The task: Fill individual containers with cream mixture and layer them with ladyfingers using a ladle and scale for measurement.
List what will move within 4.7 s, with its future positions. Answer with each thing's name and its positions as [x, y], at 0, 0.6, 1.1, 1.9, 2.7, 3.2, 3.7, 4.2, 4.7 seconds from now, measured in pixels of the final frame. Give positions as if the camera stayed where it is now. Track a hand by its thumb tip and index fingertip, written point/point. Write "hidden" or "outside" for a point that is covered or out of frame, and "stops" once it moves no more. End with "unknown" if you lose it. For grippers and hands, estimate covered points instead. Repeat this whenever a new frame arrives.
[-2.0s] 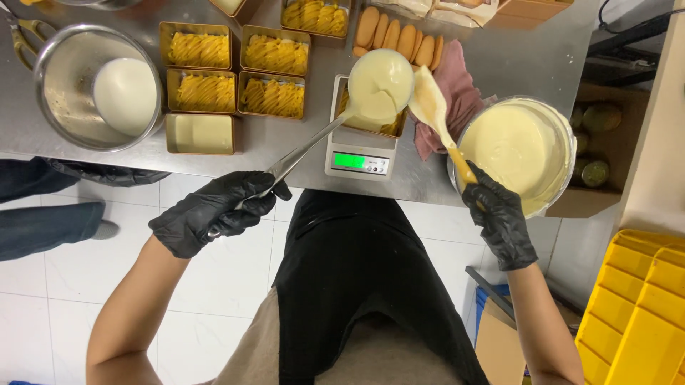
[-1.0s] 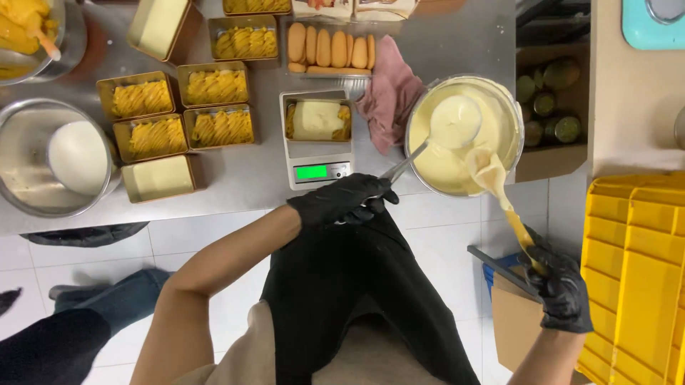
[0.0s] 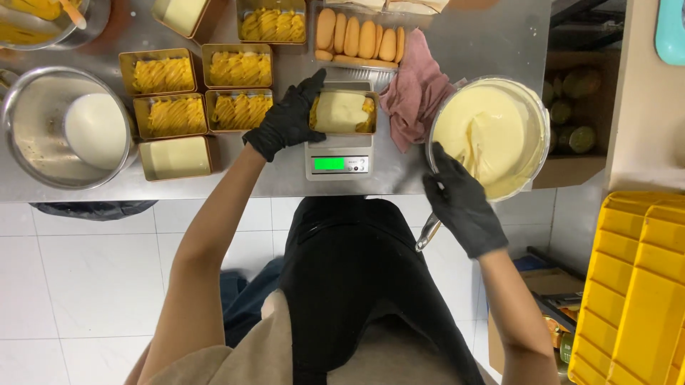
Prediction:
gold rectangular tin: [344, 111] [312, 131] [310, 128] [336, 121] [366, 113] [353, 112] [284, 171] [220, 183] [235, 180]
left hand: [324, 143]/[322, 73] [298, 158]/[305, 98] [295, 159]/[289, 98] [329, 165]/[305, 99] [359, 161]/[314, 91] [351, 160]/[304, 100] [284, 203]/[253, 156] [228, 216]/[186, 166] [239, 210]/[211, 161]
right hand: [427, 178]/[437, 146] [390, 118]/[392, 115] [388, 126]/[390, 123] [382, 111]/[388, 104] [408, 136]/[412, 127] [394, 125]/[398, 115] [387, 116]/[390, 108] [357, 125]/[362, 123] [391, 141]/[395, 137]

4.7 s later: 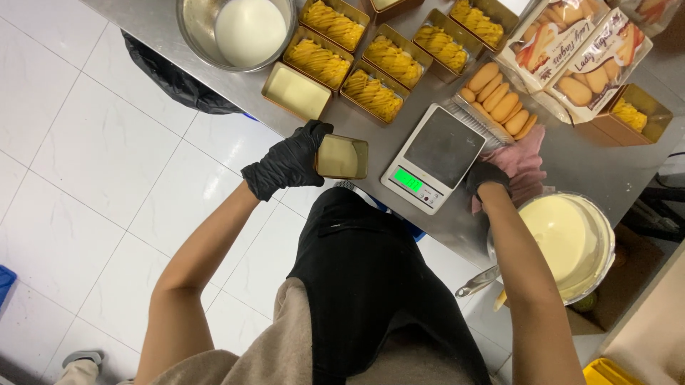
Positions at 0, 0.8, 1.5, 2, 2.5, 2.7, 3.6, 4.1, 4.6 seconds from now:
gold rectangular tin: [341, 157] [339, 157] [342, 160] [344, 158] [346, 154] [346, 153] [344, 147] [341, 138] [339, 131]
left hand: [321, 182]/[332, 127] [329, 183]/[319, 137] [331, 184]/[322, 140] [330, 182]/[324, 136] [330, 179]/[327, 132] [330, 178]/[328, 130] [362, 181]/[371, 146] [370, 167]/[384, 147] [380, 141]/[377, 118]
right hand: [461, 205]/[462, 203] [472, 212]/[475, 208] [462, 181]/[467, 176] [461, 184]/[466, 184] [458, 170]/[463, 170] [458, 177]/[462, 179] [458, 176]/[463, 175] stops

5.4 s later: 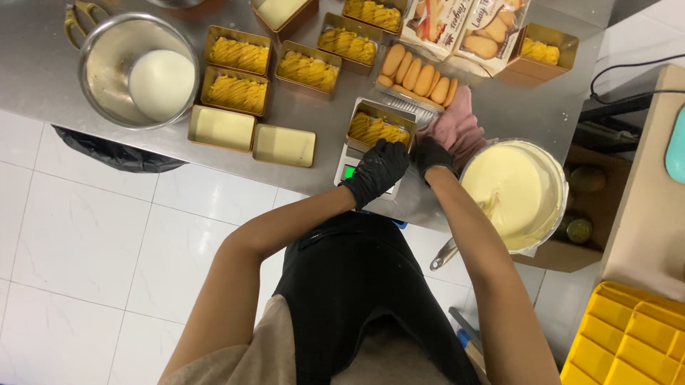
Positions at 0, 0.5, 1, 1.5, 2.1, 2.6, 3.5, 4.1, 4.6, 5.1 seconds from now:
metal ladle: [452, 246] [452, 246] [452, 246] [452, 246] [473, 220] [482, 206] [497, 198] [517, 207] [518, 212] [534, 208]
spatula with yellow handle: [490, 209] [490, 209] [490, 209] [490, 209] [529, 224] [560, 247] [513, 245] [555, 255] [519, 250] [541, 284]
gold rectangular tin: [381, 128] [401, 145] stops
left hand: [395, 160]/[394, 156] [390, 209]/[384, 210] [394, 201]/[397, 211] [394, 204]/[400, 214] [475, 225]/[474, 242] [467, 217]/[458, 239] [479, 208]/[475, 226] [498, 218]/[489, 238] [501, 226]/[490, 246] [515, 224]/[504, 243]
right hand: [415, 146]/[420, 145] [445, 166]/[445, 144] [521, 247]/[531, 230] [494, 283]/[507, 267] [527, 248]/[532, 230] [555, 295]/[558, 276] [513, 290]/[520, 275] [547, 308]/[558, 294] [519, 297]/[525, 280] [535, 332]/[537, 321]

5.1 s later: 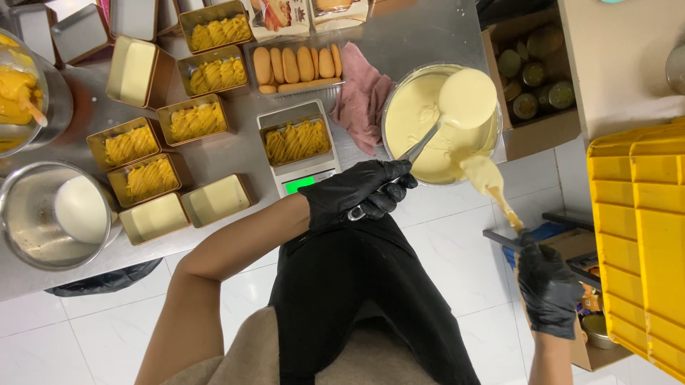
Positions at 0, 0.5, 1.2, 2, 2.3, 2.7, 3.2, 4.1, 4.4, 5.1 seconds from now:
metal ladle: [426, 139] [437, 161] [413, 147] [308, 173] [255, 170] [248, 167] [254, 169] [236, 176] stops
spatula with yellow handle: [500, 200] [482, 169] [506, 198] [448, 146] [335, 147] [276, 147] [271, 146] [233, 164] [231, 154] [270, 155]
left hand: [406, 166]/[410, 189] [414, 182]/[419, 208] [396, 170]/[399, 192] [267, 217]/[278, 240] [225, 224]/[233, 246] [230, 222]/[226, 246] [234, 225]/[241, 245] [221, 232]/[230, 248] [223, 233]/[231, 251] [217, 230]/[226, 248]
right hand: [521, 248]/[521, 235] [495, 197]/[496, 177] [538, 244]/[535, 231] [492, 188]/[482, 173] [420, 169]/[410, 149] [398, 162]/[378, 139] [408, 165]/[384, 140] [379, 166]/[362, 148] [378, 156]/[363, 140] [402, 164]/[394, 149]

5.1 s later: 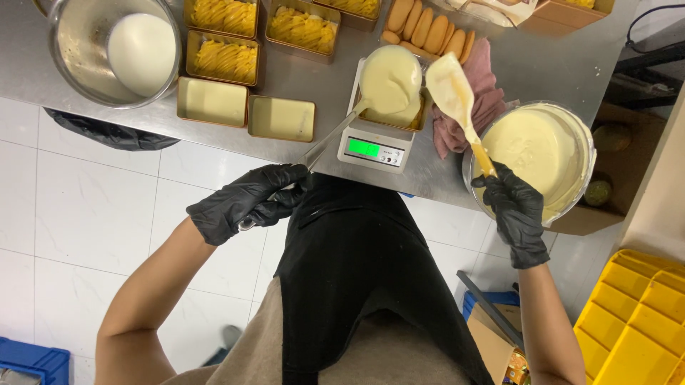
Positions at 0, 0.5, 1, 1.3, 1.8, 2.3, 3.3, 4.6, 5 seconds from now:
metal ladle: [345, 123] [368, 130] [468, 158] [493, 186] [475, 194] stops
spatula with yellow handle: [471, 134] [441, 134] [522, 193] [544, 222] [509, 198] stops
gold rectangular tin: [386, 109] [386, 109] [386, 109] [386, 109] [386, 109] [398, 118] [427, 163] [454, 165] [427, 163]
left hand: [298, 170]/[300, 191] [312, 174]/[317, 197] [408, 196]/[407, 218] [473, 211]/[469, 230] [386, 154]/[393, 80] [369, 148]/[394, 88] [394, 193]/[410, 125] [413, 188]/[463, 118] [407, 203]/[435, 105]
right hand: [489, 184]/[488, 166] [465, 176]/[459, 164] [522, 226]/[517, 211] [544, 256]/[539, 244] [546, 265]/[570, 250] [531, 235]/[562, 213] [460, 206]/[504, 153] [472, 186]/[498, 149] [425, 205]/[429, 174]

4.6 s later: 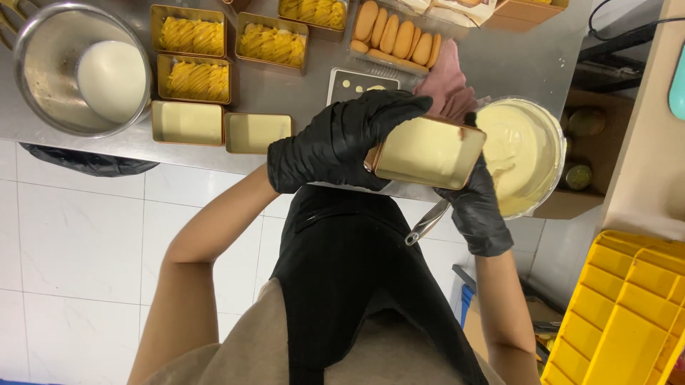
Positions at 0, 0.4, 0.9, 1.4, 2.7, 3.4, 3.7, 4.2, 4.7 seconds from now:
gold rectangular tin: [425, 153] [400, 154] [389, 163] [381, 175] [303, 164] [260, 155] [263, 155] stops
left hand: [386, 179]/[424, 104] [380, 194]/[396, 94] [375, 205]/[383, 102] [354, 213]/[371, 121] [304, 197]/[272, 141] [256, 185]/[234, 126] stops
right hand: [444, 172]/[466, 134] [402, 196]/[404, 165] [397, 206]/[395, 173] [391, 202]/[395, 163] [334, 184]/[325, 128] [289, 175]/[283, 130] [294, 179]/[289, 132] [297, 175]/[297, 132] [302, 166]/[290, 139]

